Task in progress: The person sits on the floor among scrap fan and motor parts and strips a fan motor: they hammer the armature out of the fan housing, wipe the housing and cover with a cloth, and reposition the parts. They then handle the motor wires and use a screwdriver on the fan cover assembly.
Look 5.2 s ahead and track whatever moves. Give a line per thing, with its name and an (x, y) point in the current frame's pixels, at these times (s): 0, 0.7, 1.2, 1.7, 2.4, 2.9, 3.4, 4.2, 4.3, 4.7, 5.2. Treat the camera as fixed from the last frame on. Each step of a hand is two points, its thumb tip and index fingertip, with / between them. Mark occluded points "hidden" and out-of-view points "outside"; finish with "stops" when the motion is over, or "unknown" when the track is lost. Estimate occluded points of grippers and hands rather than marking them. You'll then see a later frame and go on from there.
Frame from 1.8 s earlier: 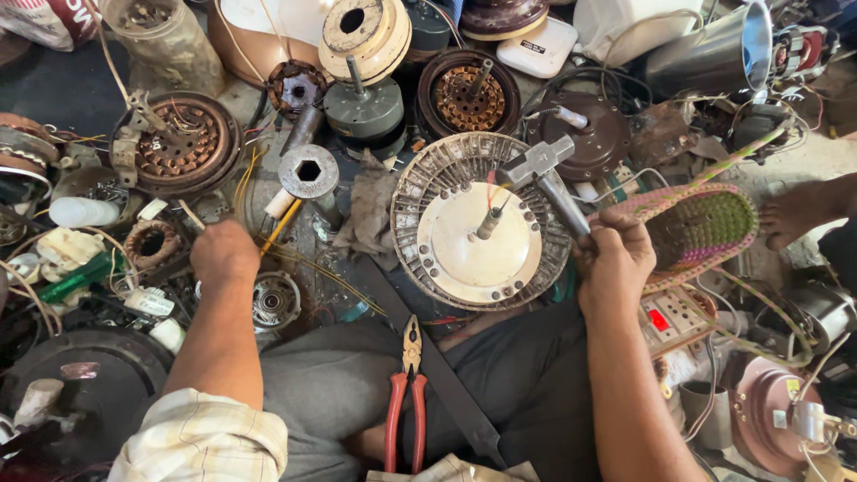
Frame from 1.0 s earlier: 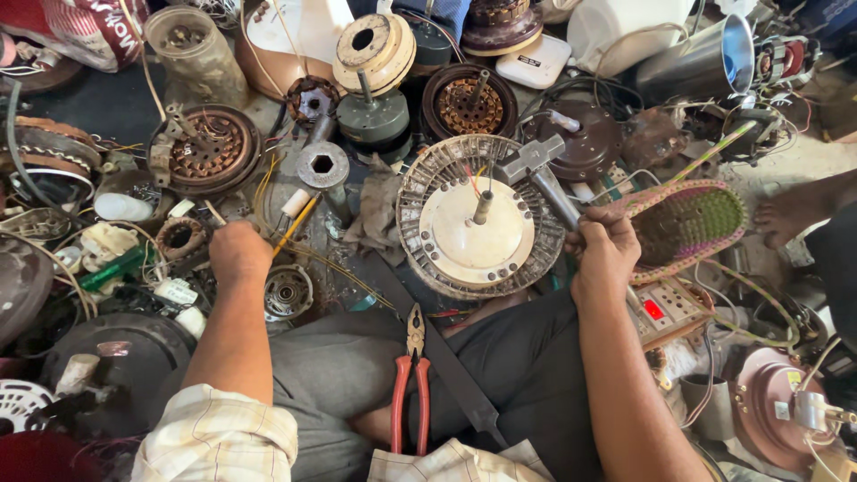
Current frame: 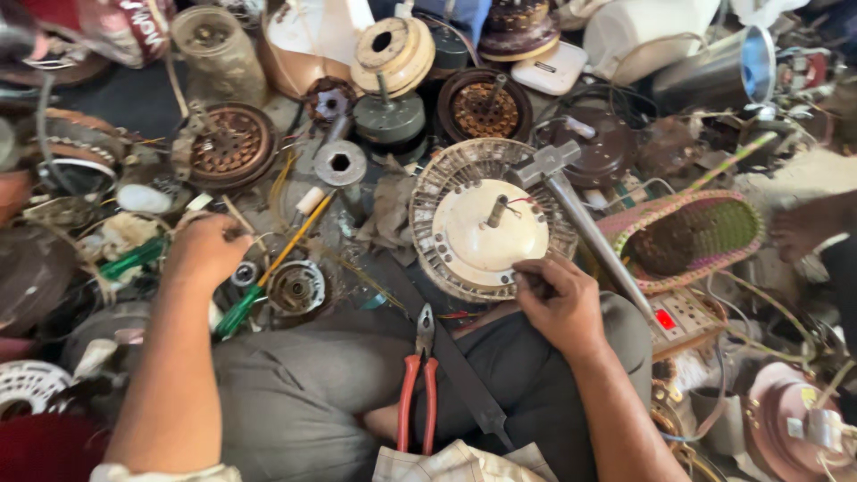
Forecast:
green-handled screwdriver with yellow shaft: (274, 266) (247, 270) (252, 266) (199, 360) (623, 105) (618, 97) (605, 106) (645, 84) (647, 89) (648, 82) (641, 82)
left hand: (254, 237)/(237, 219) (240, 321)/(232, 313) (232, 301)/(210, 288) (178, 359)/(98, 306) (549, 192)/(547, 173) (544, 190)/(542, 174) (470, 215)/(475, 153) (514, 234)/(468, 169) stops
right hand: (520, 277)/(519, 265) (518, 281)/(517, 267) (507, 291)/(516, 282) (488, 356)/(502, 306) (684, 0)/outside outside (641, 30)/outside (763, 17)/(764, 20) (761, 17)/(763, 27) (754, 16)/(765, 4) (757, 31)/(749, 37)

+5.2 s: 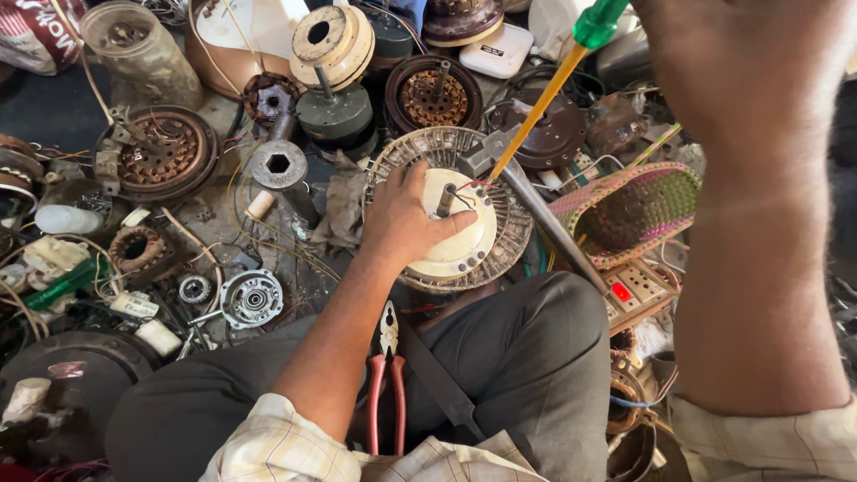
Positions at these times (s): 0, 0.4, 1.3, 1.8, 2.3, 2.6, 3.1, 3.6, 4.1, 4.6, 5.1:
green-handled screwdriver with yellow shaft: (572, 60) (619, 52) (582, 68) (574, 69) (573, 75) (557, 89) (556, 91) (586, 65) (575, 54) (586, 66) (671, 73)
cream round fan motor with shaft and wires: (446, 222) (438, 225) (440, 221) (440, 221) (441, 223) (441, 222) (443, 224) (442, 222) (441, 221) (439, 220) (429, 219)
left hand: (471, 221)/(418, 158) (458, 218)/(390, 184) (469, 202)/(461, 173) (469, 203)/(458, 175) (469, 202)/(461, 176) (473, 201)/(472, 167) (472, 202)/(476, 176) (473, 203)/(476, 172) (472, 203)/(473, 170) (471, 199)/(460, 155) (454, 194)/(404, 175)
right hand: (669, 4)/(664, 11) (744, 11)/(735, 9) (654, 38)/outside (630, 29)/outside (620, 34)/outside (585, 40)/outside (595, 37)/(627, 38) (686, 18)/(688, 21) (698, 22)/(701, 19) outside (783, 20)/(781, 10)

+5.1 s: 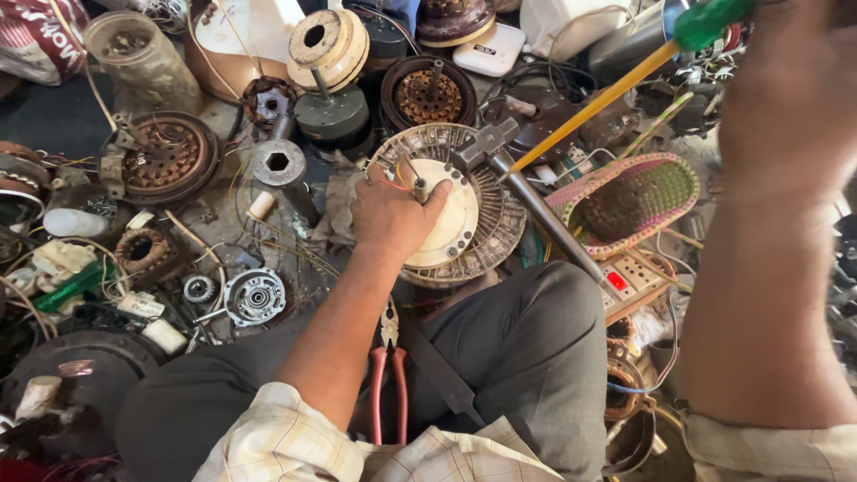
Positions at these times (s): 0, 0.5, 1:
green-handled screwdriver with yellow shaft: (652, 63) (588, 56) (574, 59)
left hand: (450, 189)/(401, 172) (458, 193)/(440, 163) (459, 193)/(442, 166)
right hand: (755, 8)/outside (676, 1)/outside (667, 8)/outside

